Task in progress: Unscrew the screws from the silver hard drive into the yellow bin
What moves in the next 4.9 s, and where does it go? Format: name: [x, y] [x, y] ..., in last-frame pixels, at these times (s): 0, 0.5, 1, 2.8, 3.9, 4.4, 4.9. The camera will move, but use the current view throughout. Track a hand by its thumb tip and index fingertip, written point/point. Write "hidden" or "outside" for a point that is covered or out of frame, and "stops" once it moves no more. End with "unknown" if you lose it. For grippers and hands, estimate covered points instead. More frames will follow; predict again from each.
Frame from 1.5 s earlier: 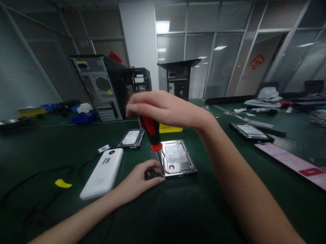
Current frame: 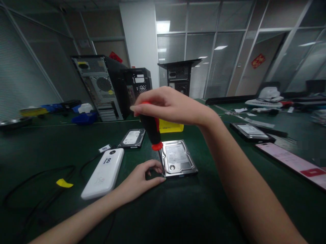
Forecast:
right hand: [133, 110]/[139, 120] [135, 98]/[147, 118] [127, 111]/[147, 121] [139, 107]/[140, 119] [139, 115]/[143, 121] [140, 113]/[135, 119] [140, 108]/[135, 120]

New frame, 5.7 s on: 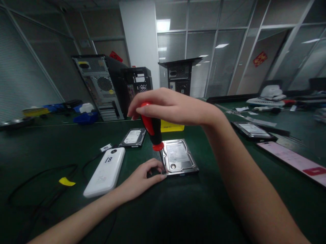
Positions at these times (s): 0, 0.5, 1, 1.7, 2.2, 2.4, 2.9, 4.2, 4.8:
right hand: [137, 110]/[131, 121] [129, 116]/[145, 120] [138, 109]/[139, 115] [135, 114]/[138, 116] [136, 111]/[134, 119] [138, 112]/[125, 109] [138, 105]/[137, 120] [131, 106]/[140, 117] [135, 107]/[130, 114]

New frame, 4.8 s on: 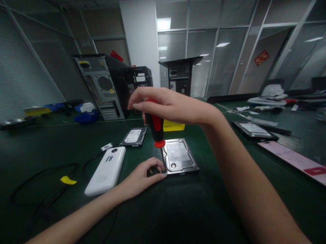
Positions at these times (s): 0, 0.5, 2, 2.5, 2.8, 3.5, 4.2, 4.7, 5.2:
right hand: [135, 106]/[131, 113] [142, 109]/[133, 132] [142, 112]/[139, 124] [132, 107]/[156, 120] [140, 102]/[145, 119] [134, 110]/[145, 119] [135, 101]/[146, 121] [133, 116]/[144, 123] [131, 112]/[152, 121]

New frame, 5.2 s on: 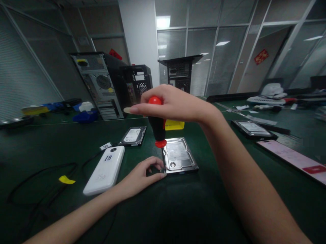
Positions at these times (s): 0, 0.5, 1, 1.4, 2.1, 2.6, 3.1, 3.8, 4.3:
red and black screwdriver: [159, 136] [157, 138] [159, 137] [159, 136] [203, 132] [201, 145] [195, 140] stops
left hand: [165, 174]/[165, 170] [165, 174]/[165, 169] [165, 174]/[165, 170] [165, 174]/[165, 170] [164, 181]/[165, 161] [163, 178]/[164, 155] [162, 179]/[163, 154] [160, 182]/[164, 155] [159, 183]/[165, 157]
right hand: [129, 111]/[151, 120] [128, 118]/[153, 121] [128, 117]/[153, 120] [142, 119]/[152, 118] [195, 110]/[199, 116] [197, 131]/[199, 132] [186, 126]/[187, 125] [176, 130]/[176, 128] [166, 131]/[166, 127]

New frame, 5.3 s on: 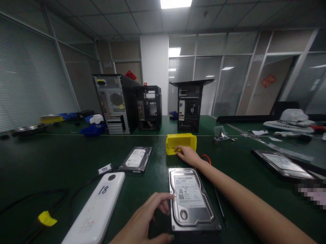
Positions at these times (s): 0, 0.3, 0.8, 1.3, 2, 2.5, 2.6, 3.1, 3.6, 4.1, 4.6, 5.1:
small screw: hidden hidden [177, 149] [202, 185] [202, 185] [203, 184] [204, 183] [205, 185] [205, 186] [205, 188] [206, 190] [206, 191]
left hand: outside/[176, 202] outside/[174, 201] [167, 241]/[175, 199] [166, 240]/[175, 197] [167, 238]/[175, 198] [167, 239]/[175, 199] [166, 241]/[175, 200] [169, 238]/[176, 201] [167, 239]/[176, 200] [168, 237]/[176, 200] [167, 238]/[175, 200] [166, 239]/[175, 200]
right hand: [175, 154]/[176, 151] [176, 154]/[176, 151] [176, 150]/[176, 148] [204, 184]/[205, 189] [205, 188]/[201, 190] [209, 188]/[203, 188] [210, 187]/[204, 187] [213, 191]/[204, 188] [211, 192]/[203, 187] [210, 196]/[203, 194] [211, 199]/[205, 197] [213, 204]/[207, 203]

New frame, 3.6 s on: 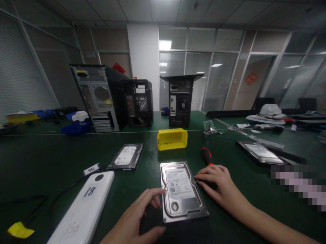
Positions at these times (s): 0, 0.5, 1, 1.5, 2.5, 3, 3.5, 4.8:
left hand: [158, 232]/[167, 194] [159, 230]/[167, 193] [158, 231]/[166, 194] [157, 233]/[166, 194] [157, 232]/[166, 195] [159, 229]/[165, 187] stops
right hand: [200, 183]/[193, 179] [199, 186]/[193, 185] [200, 189]/[195, 188] [202, 193]/[196, 193] [200, 184]/[194, 183] [202, 184]/[194, 184] [201, 186]/[192, 186] [204, 186]/[191, 182]

